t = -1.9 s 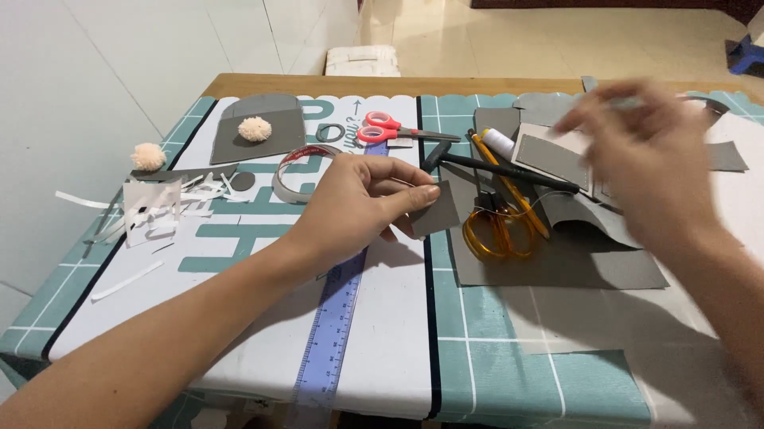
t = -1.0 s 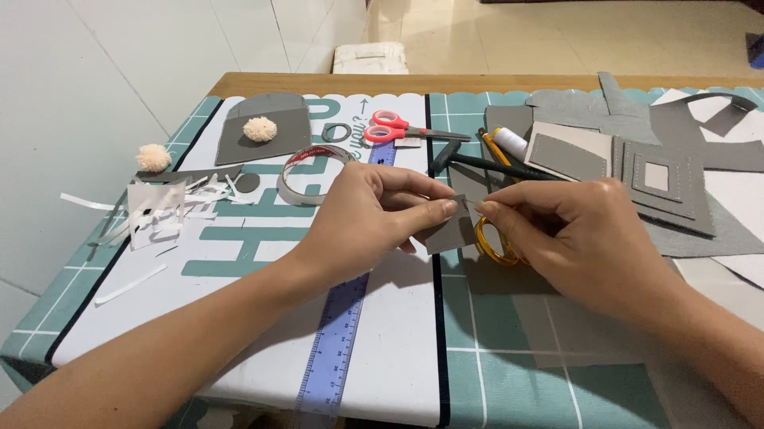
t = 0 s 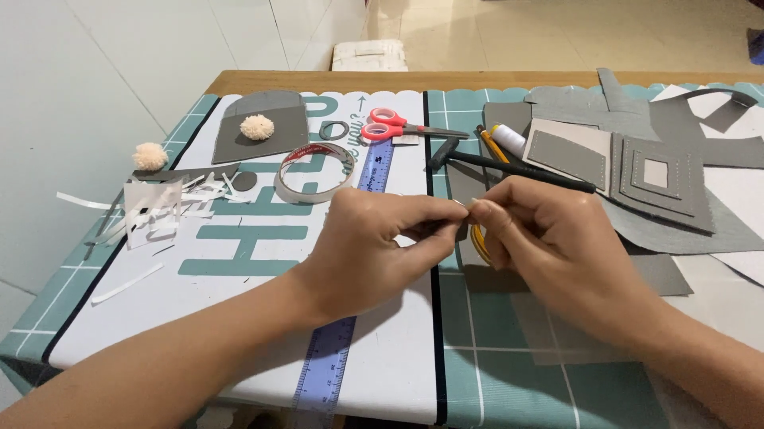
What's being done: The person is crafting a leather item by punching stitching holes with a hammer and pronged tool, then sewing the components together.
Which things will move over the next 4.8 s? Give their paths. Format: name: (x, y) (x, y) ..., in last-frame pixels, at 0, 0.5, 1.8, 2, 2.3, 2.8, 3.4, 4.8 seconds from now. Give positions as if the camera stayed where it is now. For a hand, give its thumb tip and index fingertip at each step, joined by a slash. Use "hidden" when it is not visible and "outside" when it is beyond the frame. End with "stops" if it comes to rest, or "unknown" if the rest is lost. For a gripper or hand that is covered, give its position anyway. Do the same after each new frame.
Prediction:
small gray leather square: (456, 226) (462, 217) (416, 192) (433, 182) (448, 195) (454, 228) (480, 214) (445, 208)
threaded sewing needle: (468, 207) hidden hidden (501, 177) (474, 194) (471, 204) hidden (477, 196)
left hand: (453, 224)/(465, 221) (450, 218)/(463, 214) (418, 177)/(413, 180) (423, 185)/(412, 170) (438, 200)/(421, 183) (460, 225)/(461, 204) (461, 230)/(471, 252) (447, 196)/(456, 180)
right hand: (473, 208)/(477, 241) (473, 200)/(463, 220) (620, 136)/(611, 104) (519, 175)/(511, 184) (491, 200)/(474, 223) (480, 213)/(458, 225) (502, 189)/(484, 210) (488, 202)/(476, 228)

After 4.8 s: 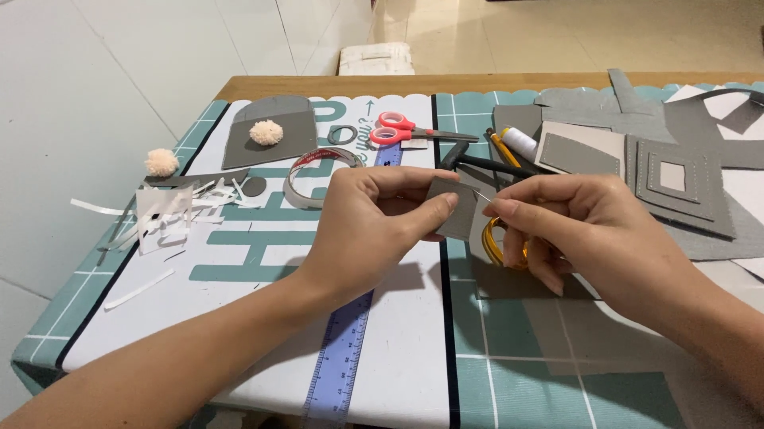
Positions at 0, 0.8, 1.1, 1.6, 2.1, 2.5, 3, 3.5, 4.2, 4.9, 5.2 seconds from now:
small gray leather square: (452, 210) (452, 212) (454, 213) (452, 215) (452, 218) (452, 219) (453, 222) (455, 224) (453, 224) (466, 211) (472, 210)
left hand: (454, 198)/(464, 181) (454, 200)/(466, 181) (457, 202)/(467, 182) (457, 204)/(466, 183) (459, 207)/(465, 189) (460, 207)/(466, 188) (466, 215)/(466, 193) (467, 217)/(467, 197) (464, 215)/(468, 197) (451, 221)/(466, 212) (464, 230)/(470, 226)
right hand: (496, 204)/(484, 230) (494, 212)/(478, 235) (495, 211)/(479, 232) (503, 210)/(480, 221) (501, 214)/(476, 221) (500, 215)/(475, 221) (496, 216)/(471, 226) (495, 217)/(470, 230) (493, 222)/(470, 230) (497, 222)/(468, 231) (507, 217)/(476, 223)

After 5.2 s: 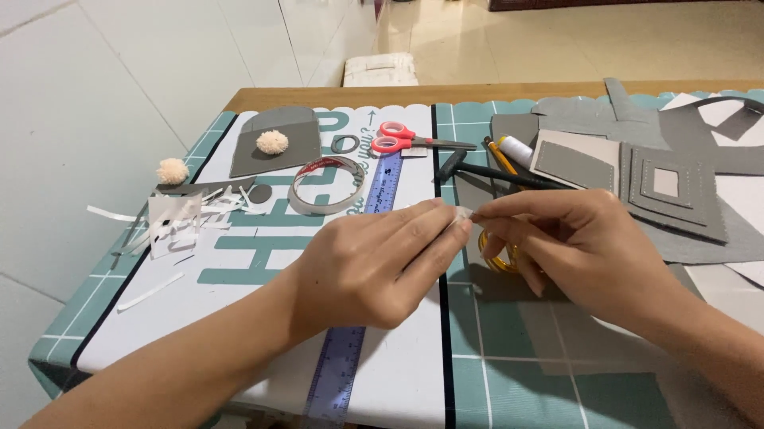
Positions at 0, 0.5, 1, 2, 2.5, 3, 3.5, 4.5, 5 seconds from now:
small gray leather square: (462, 214) (442, 224) (443, 228) (444, 229) (444, 232) (449, 229) (453, 216) (456, 191) (469, 209)
left hand: (452, 233)/(458, 229) (451, 206)/(458, 194) (451, 208)/(463, 196) (454, 212)/(466, 198) (453, 217)/(463, 207) (454, 222)/(467, 210) (460, 213)/(464, 181) (446, 199)/(458, 188) (456, 216)/(473, 209)
right hand: (497, 221)/(468, 227) (486, 219)/(463, 227) (486, 224)/(465, 233) (491, 226)/(462, 224) (490, 232)/(465, 220) (484, 228)/(464, 224) (482, 219)/(467, 186) (501, 188)/(502, 195) (485, 208)/(466, 216)

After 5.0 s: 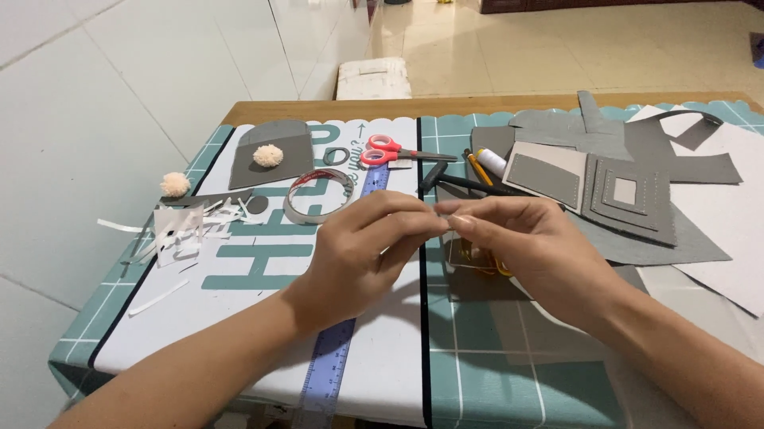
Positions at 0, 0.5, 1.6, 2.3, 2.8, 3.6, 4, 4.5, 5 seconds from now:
small gray leather square: (439, 224) (446, 242) (418, 228) (421, 236) (422, 239) (424, 241) (427, 241) (433, 246) (425, 223)
left hand: (429, 230)/(442, 224) (442, 242)/(448, 241) (423, 223)/(435, 204) (425, 225)/(437, 214) (428, 229)/(439, 215) (429, 234)/(439, 221) (430, 232)/(438, 223) (425, 247)/(443, 235) (421, 219)/(433, 210)
right hand: (457, 221)/(442, 227) (489, 189)/(487, 213) (464, 218)/(458, 221) (464, 231)/(461, 239) (468, 234)/(462, 239) (466, 234)/(460, 238) (466, 235)/(462, 241) (464, 236)/(460, 238) (453, 232)/(472, 267)

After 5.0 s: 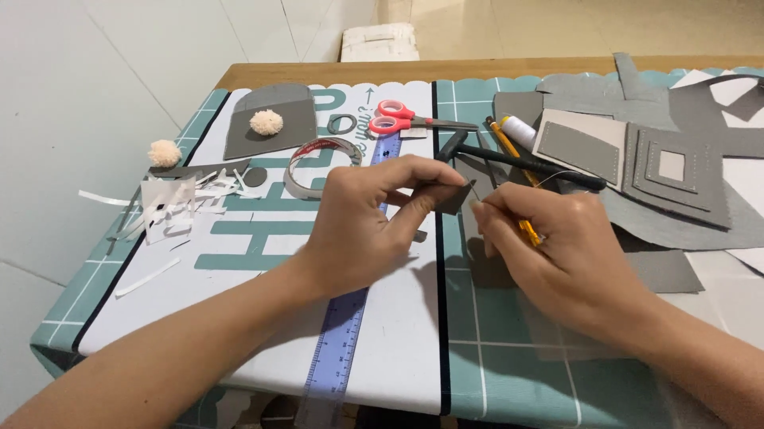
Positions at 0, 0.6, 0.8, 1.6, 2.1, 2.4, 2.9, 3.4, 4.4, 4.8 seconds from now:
small gray leather square: (449, 198) (458, 176) (461, 199) (452, 240) (436, 208) (433, 201) (435, 207) stops
threaded sewing needle: (474, 194) hidden hidden hidden hidden (473, 182) (469, 193) (470, 194) (470, 198) (466, 207)
left hand: (444, 193)/(459, 182) (452, 187)/(468, 185) (456, 196)/(472, 195) (457, 230)/(468, 226) (446, 191)/(457, 174) (441, 185)/(450, 166) (445, 189)/(453, 175) (443, 187)/(454, 175) (446, 192)/(455, 178) (442, 187)/(452, 175)
right hand: (479, 208)/(500, 249) (486, 184)/(459, 186) (483, 186)/(467, 210) (753, 57)/(751, 56) (506, 187)/(497, 186) (499, 194)/(487, 199) (495, 205)/(485, 206) (497, 207)/(485, 210) (494, 212)/(486, 215) (491, 218)/(481, 223)

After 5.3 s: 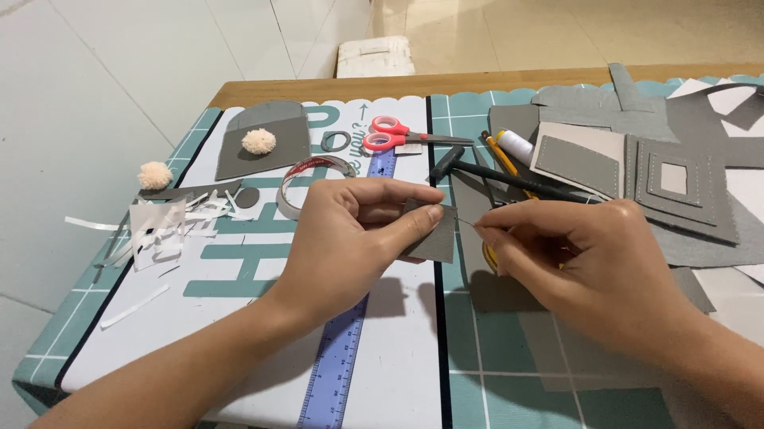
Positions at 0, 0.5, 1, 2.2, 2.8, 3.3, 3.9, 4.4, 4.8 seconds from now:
small gray leather square: (430, 234) (432, 235) (430, 234) (443, 291) stops
metal pronged stitching punch: hidden hidden hidden hidden (382, 237) (383, 211) (422, 211) (421, 214) (426, 221)
small black hammer: (507, 179) (507, 179) (507, 179) (507, 179) (507, 179) (514, 183) (510, 145) (529, 104) (500, 138)
left hand: (443, 211)/(447, 198) (443, 213)/(447, 201) (440, 212)/(447, 200) (449, 296)/(445, 274) (379, 245)/(373, 241) (366, 226)/(377, 226) (436, 198)/(430, 208) (436, 204)/(432, 211) (444, 221)/(438, 223)
right hand: (492, 236)/(481, 241) (492, 236)/(484, 241) (496, 238)/(485, 240) (501, 237)/(494, 238) (618, 153)/(633, 152) (527, 197)/(539, 168) (559, 164)/(551, 148) (577, 168)/(524, 176) (569, 176)/(525, 181)

